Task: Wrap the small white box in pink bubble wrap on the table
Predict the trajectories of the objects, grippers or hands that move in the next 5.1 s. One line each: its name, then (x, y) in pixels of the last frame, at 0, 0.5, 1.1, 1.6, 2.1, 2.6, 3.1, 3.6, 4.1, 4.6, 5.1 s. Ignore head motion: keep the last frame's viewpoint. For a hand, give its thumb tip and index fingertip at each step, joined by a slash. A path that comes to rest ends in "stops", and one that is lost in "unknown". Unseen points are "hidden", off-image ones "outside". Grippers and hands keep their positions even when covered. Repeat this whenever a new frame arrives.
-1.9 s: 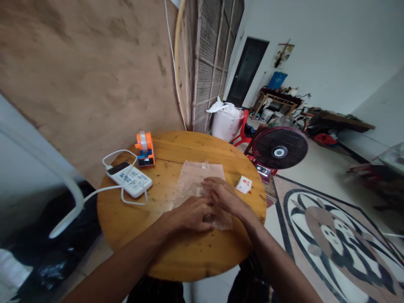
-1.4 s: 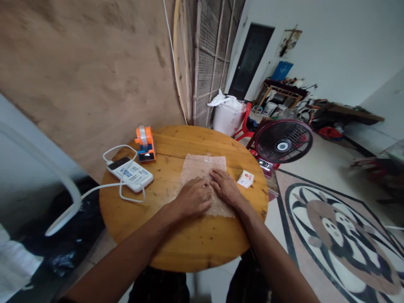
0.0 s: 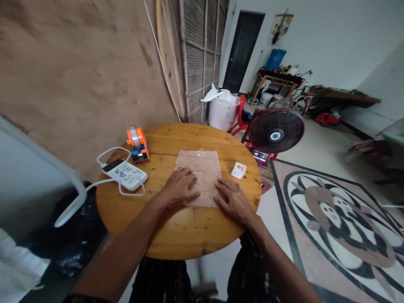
left hand: (198, 193)/(197, 182) (198, 189)/(195, 183) (197, 186)/(195, 179) (197, 186)/(196, 179) (197, 185)/(196, 179) (197, 185)/(196, 179) (197, 185)/(196, 179) (197, 184)/(196, 179) (197, 185)/(197, 179) (197, 187)/(197, 179) (201, 184)/(203, 173)
right hand: (217, 197)/(215, 185) (217, 197)/(216, 187) (217, 197)/(217, 187) (217, 197)/(216, 187) (218, 198)/(218, 190) (219, 198)/(218, 191) (218, 197)/(217, 190) (217, 196)/(216, 189) (218, 195)/(217, 188) (222, 192)/(220, 190) (223, 192)/(220, 188)

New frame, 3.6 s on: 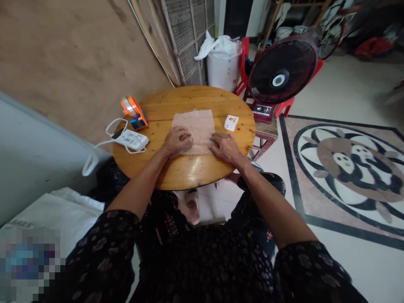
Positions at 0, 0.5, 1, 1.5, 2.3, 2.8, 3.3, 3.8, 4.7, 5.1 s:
small white box with red logo: (231, 123) (231, 123) (231, 123) (231, 123) (232, 114) (147, 120) (191, 120) (190, 130) stops
left hand: (191, 139)/(191, 135) (191, 140)/(191, 135) (191, 141)/(192, 135) (195, 138)/(196, 129) (197, 145)/(196, 130) unknown
right hand: (209, 145)/(209, 141) (210, 144)/(209, 140) (212, 141)/(212, 141) (214, 141)/(212, 139) (227, 117)/(232, 110) (142, 119)/(148, 120) (186, 117)/(193, 121) (192, 137)/(188, 125) (198, 136)/(192, 125) (198, 134)/(193, 125)

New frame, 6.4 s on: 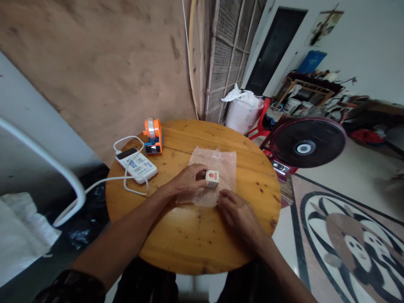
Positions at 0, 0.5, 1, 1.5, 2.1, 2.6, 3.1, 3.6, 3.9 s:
left hand: (208, 183)/(212, 172) (211, 186)/(215, 177) (206, 185)/(207, 180) (207, 180)/(210, 178) (208, 179)/(205, 182) (208, 180)/(211, 174) (208, 180)/(213, 176) (208, 181)/(212, 180) (207, 178)/(206, 174)
right hand: (223, 205)/(218, 206) (225, 198)/(221, 202) (224, 180)/(224, 186) (224, 180)/(224, 187) (225, 180)/(226, 186) (224, 179)/(226, 185) (230, 184)/(223, 182) (216, 186)/(213, 183) (216, 187)/(213, 185)

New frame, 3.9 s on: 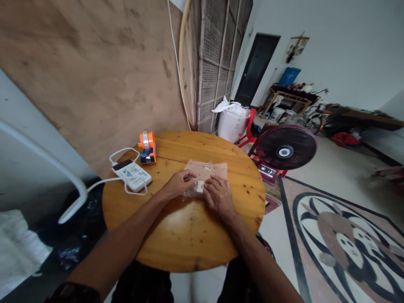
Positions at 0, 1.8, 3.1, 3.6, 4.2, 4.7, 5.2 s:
small white box with red logo: (201, 187) (201, 189) hidden (209, 191) (209, 192) hidden hidden
right hand: (205, 189)/(202, 188) (206, 191)/(204, 190) (212, 189)/(212, 180) (219, 193)/(221, 191) (220, 191)/(222, 195) (209, 181)/(210, 187) (206, 189)/(202, 188)

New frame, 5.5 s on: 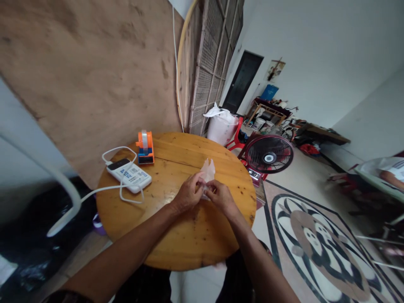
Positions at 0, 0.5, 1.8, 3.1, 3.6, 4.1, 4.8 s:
left hand: (200, 187)/(205, 173) (204, 185)/(205, 184) (205, 186)/(209, 186) stops
right hand: (206, 191)/(205, 187) (206, 191)/(205, 187) (217, 164)/(216, 164) (209, 168)/(214, 172) (210, 165)/(211, 162) (206, 167)/(209, 168) (207, 166)/(210, 168)

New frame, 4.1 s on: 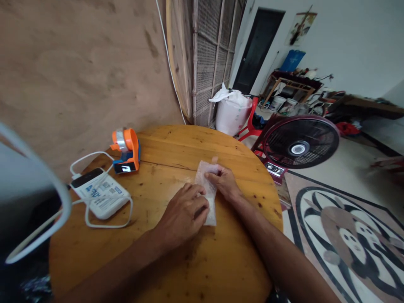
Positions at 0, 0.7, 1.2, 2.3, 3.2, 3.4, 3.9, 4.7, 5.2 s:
small white box with red logo: hidden hidden hidden (198, 223) (205, 201) (198, 203) (198, 209) (200, 218) (200, 214)
pink bubble wrap sheet: (207, 188) (206, 190) (205, 199) (198, 220) (204, 199) (199, 199) (199, 204) (201, 212) (200, 211)
left hand: (206, 206)/(208, 211) (206, 208)/(208, 211) (200, 206)/(196, 210) (182, 225)/(198, 187) (201, 208)/(206, 195) (199, 195)/(201, 198) (201, 206)/(210, 196) (206, 217)/(210, 206) (203, 204)/(206, 204)
right hand: (206, 174)/(210, 175) (201, 180)/(208, 179) (205, 198)/(210, 197) (205, 233)/(195, 226) (202, 220)/(205, 192) (200, 212)/(201, 190) (205, 206)/(206, 184) (217, 190)/(215, 189) (209, 203)/(205, 202)

